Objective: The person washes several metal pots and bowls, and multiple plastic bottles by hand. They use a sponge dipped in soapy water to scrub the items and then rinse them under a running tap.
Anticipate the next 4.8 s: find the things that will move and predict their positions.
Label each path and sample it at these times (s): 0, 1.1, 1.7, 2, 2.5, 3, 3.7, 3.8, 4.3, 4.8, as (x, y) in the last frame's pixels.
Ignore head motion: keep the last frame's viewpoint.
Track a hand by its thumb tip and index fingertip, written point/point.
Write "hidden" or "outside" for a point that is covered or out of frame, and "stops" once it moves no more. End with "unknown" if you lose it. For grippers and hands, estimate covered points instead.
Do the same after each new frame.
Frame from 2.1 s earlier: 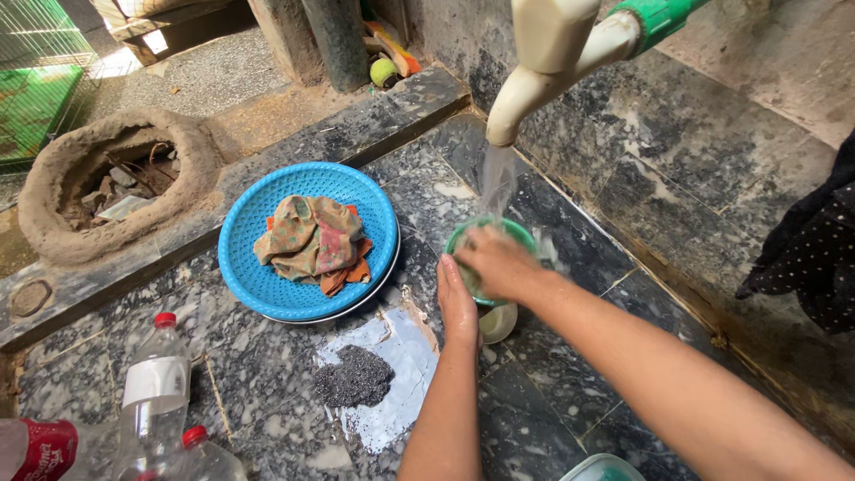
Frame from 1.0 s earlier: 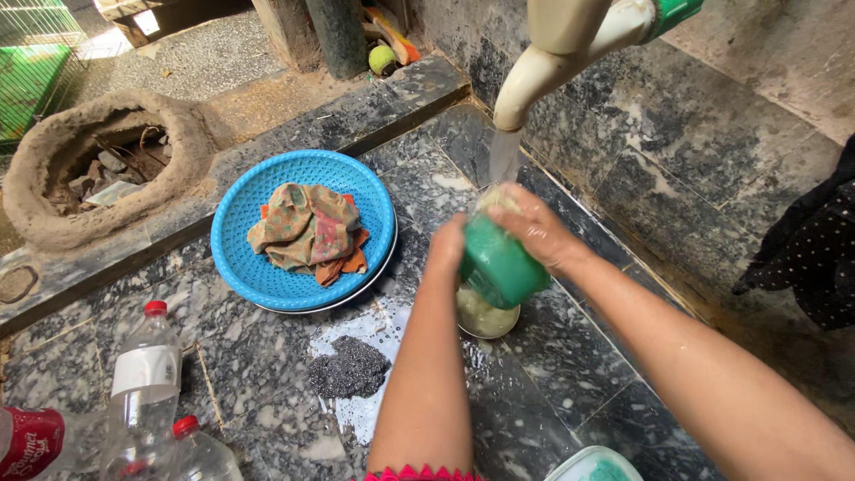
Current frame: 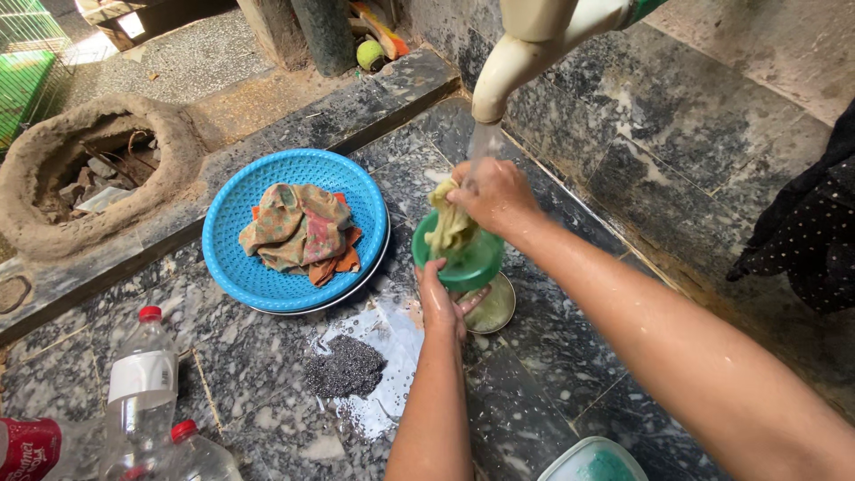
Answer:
green plastic bowl: (458, 254) (476, 273) (484, 315) stops
yellow scrubbing cloth: (452, 220) (462, 240) (448, 241) (453, 205) (451, 192) (455, 200) (435, 219) (435, 219) (464, 247) (468, 221)
left hand: (444, 254)/(437, 248) (435, 271)/(436, 260) (420, 245)/(433, 233) (454, 220)/(470, 207) (438, 198)/(460, 197) (442, 194)/(467, 196) (403, 199)/(437, 201) (395, 209)/(426, 207) (412, 244)/(419, 250) (442, 211)/(458, 194)
right hand: (451, 205)/(455, 196) (456, 214)/(452, 223) (453, 216)/(459, 214) (455, 205)/(451, 207) (455, 221)/(449, 216) (451, 210)/(447, 201) (432, 224)/(416, 204) (429, 221)/(416, 206) (433, 207)/(432, 220) (461, 193)/(450, 191)

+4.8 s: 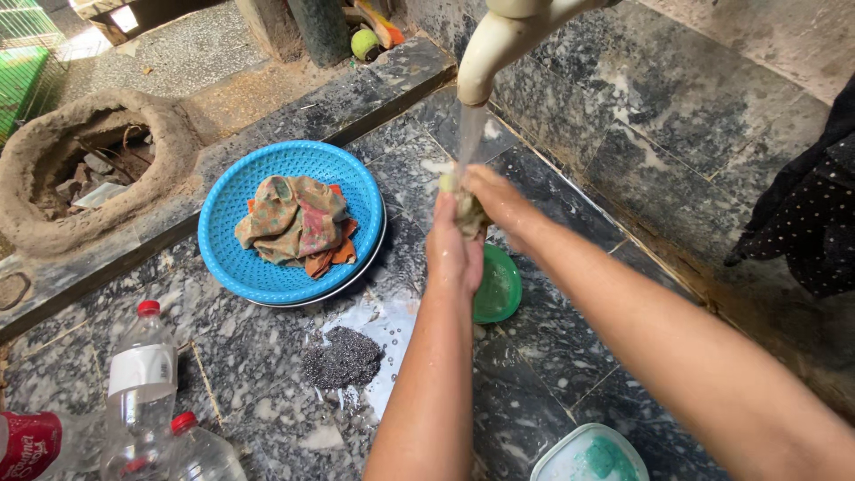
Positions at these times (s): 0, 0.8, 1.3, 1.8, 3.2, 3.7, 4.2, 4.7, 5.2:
green plastic bowl: (492, 285) (492, 285) (492, 285) hidden (450, 284) (444, 303) (447, 351) (456, 372) (463, 412)
yellow scrubbing cloth: (464, 207) (461, 186) (464, 224) (458, 224) (598, 467) (532, 346) (533, 362) (535, 379) (541, 373)
white soap dish: (589, 457) (589, 457) (589, 457) (589, 457) (572, 478) (522, 364) (539, 363) (563, 382) (561, 375)
left hand: (438, 198)/(453, 181) (472, 217)/(474, 200) (407, 63)/(407, 52) outside (437, 299)/(442, 302) (430, 330)/(436, 320) (424, 385)/(436, 365) (474, 409)/(473, 394) (536, 405)/(504, 384)
right hand: (456, 179)/(445, 177) (467, 170)/(455, 176) (444, 191)/(443, 203) (452, 231)/(443, 226) outside/(576, 461) (542, 333)/(527, 323) (537, 359)/(527, 351) (557, 391)/(546, 366) (564, 404)/(547, 367)

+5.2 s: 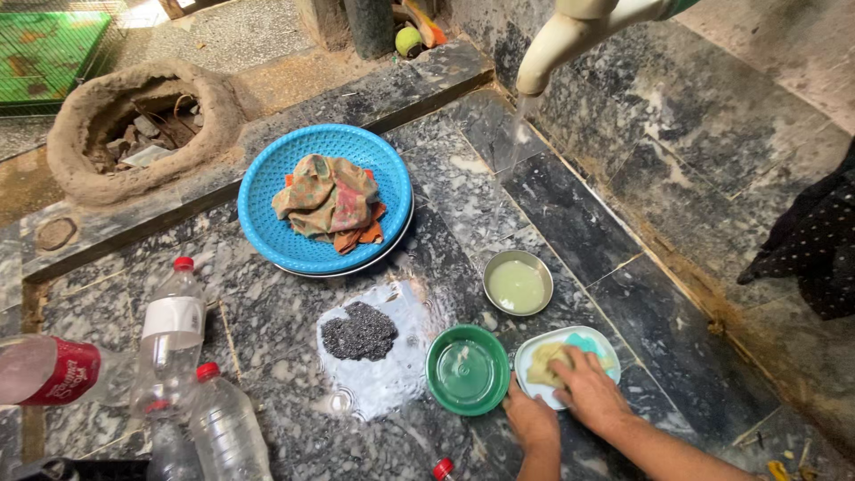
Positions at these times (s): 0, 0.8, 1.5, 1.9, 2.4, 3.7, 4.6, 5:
green plastic bowl: (468, 370) (468, 370) (500, 281) (543, 317) (529, 352) (521, 316) (526, 329) (509, 329)
yellow scrubbing cloth: (548, 363) (590, 361) (527, 292) (520, 272) (505, 310) hidden hidden hidden
white soap dish: (566, 366) (602, 344) (628, 350) stops
left hand: (539, 396)/(509, 373) (592, 390)/(561, 366) (515, 301)/(502, 272) (572, 357)/(562, 312) (484, 297)/(502, 290) (477, 317)/(475, 309) (481, 321)/(476, 296) (484, 332)/(459, 305)
right hand: (566, 395)/(553, 358) (590, 386)/(593, 368) (534, 311)/(531, 272) (524, 271)/(515, 259) (501, 298)/(484, 282) (502, 327)/(493, 316) (504, 373)/(489, 344) (510, 377)/(501, 359)

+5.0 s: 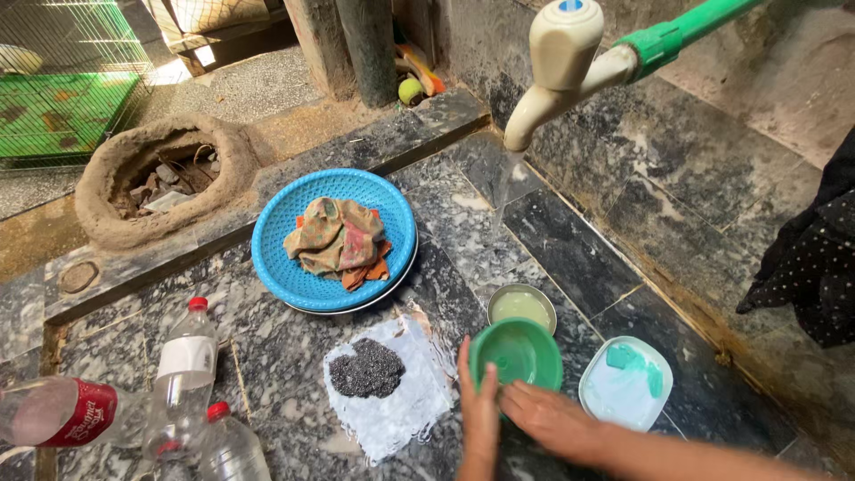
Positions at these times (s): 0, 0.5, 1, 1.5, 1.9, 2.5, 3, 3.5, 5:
green plastic bowl: (516, 361) (526, 376) (528, 372) (518, 381) (497, 352) (511, 348) (493, 340) (458, 328) (462, 330)
yellow scrubbing cloth: hidden (536, 346) (491, 334) (487, 350) (525, 309) (499, 334) (477, 356) (532, 353) (545, 356)
small steel bowl: (521, 306) (521, 306) (521, 306) (521, 306) (521, 306) (521, 306) (521, 306) (520, 305) (543, 382)
left hand: (491, 364)/(466, 336) (482, 359)/(480, 347) (473, 335)/(498, 332) (463, 341)/(481, 328) (446, 358)/(471, 359) (469, 344)/(477, 339) (453, 341)/(455, 323) (457, 347)/(417, 342) (505, 352)/(506, 346)
right hand: (519, 409)/(510, 391) (518, 370)/(518, 363) (483, 308)/(484, 309) (475, 329)/(468, 324) (523, 281)/(500, 298) (495, 381)/(491, 373) (500, 397)/(491, 359) (547, 359)/(531, 340) (524, 364)/(541, 370)

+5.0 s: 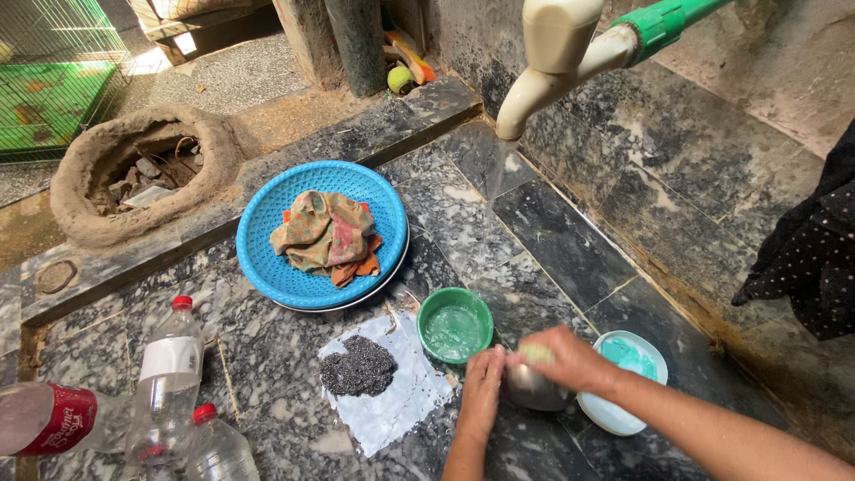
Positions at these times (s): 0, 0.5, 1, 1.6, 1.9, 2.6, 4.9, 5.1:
yellow scrubbing cloth: (536, 353) (547, 358) (555, 362) (553, 364) (493, 358) (504, 341) (530, 286) (516, 292)
small steel bowl: (534, 383) (517, 332) (533, 325) (527, 350) stops
small clear bottle with red cap: hidden hidden hidden (482, 450) (489, 349) (500, 334) (511, 287) (499, 285)
large clear bottle with red cap: (220, 449) (220, 449) (220, 449) (220, 449) (220, 449) (220, 449) (301, 439) (372, 410)
left hand: (496, 350)/(498, 343) (533, 356)/(506, 326) (508, 450)/(473, 402) (512, 443)/(466, 415) (541, 400)/(462, 365) (517, 352)/(458, 323) outside/(295, 450) (420, 459)/(354, 414)
right hand: (515, 362)/(532, 366) (529, 296)/(511, 307) (555, 325)/(560, 328) (546, 362)/(550, 361) (486, 377)/(495, 326) (499, 358)/(516, 312) (522, 299)/(523, 292) (509, 309)/(511, 301)

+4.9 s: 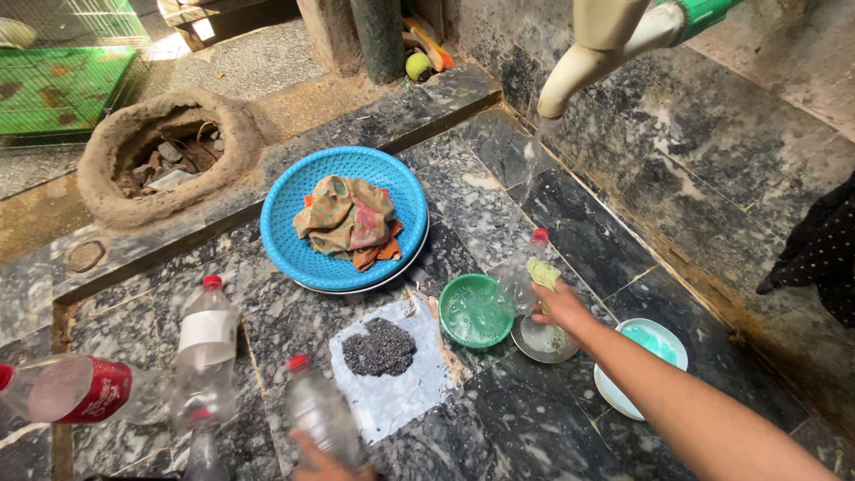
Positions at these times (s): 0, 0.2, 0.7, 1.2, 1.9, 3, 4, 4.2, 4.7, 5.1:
yellow scrubbing cloth: (542, 274) (529, 279) (466, 322) (515, 290) (518, 304) (491, 381) (488, 379) (459, 362) (454, 352) (498, 320)
small clear bottle with red cap: (525, 274) (514, 271) (595, 277) stops
large clear bottle with red cap: (321, 414) (394, 385) (480, 377) (544, 390) (546, 395) (460, 384) (446, 381) (420, 364) (402, 375) (402, 375)
small clear bottle with red cap: (206, 452) (206, 452) (206, 452) (206, 452) (206, 452) (206, 452) outside (287, 479) (384, 446) (485, 445)
clear bottle with white label: (207, 339) (207, 339) (207, 339) (207, 339) (207, 339) (207, 339) (207, 339) (210, 357) (235, 380) (235, 380)
left hand: (379, 462)/(311, 427) (433, 439)/(369, 394) (521, 404)/(452, 361) (577, 426)/(521, 370) (574, 411)/(533, 368) (432, 332)/(434, 349) outside (389, 478)/(310, 471) (498, 445)/(427, 391) (553, 447)/(548, 396)
right hand: (535, 286)/(535, 279) (522, 295)/(523, 288) (452, 337)/(482, 293) (501, 306)/(508, 287) (497, 284)/(502, 300) (476, 366)/(476, 350) (478, 410)/(488, 355) (452, 389)/(467, 338) (447, 360)/(466, 321) (482, 331)/(484, 316)

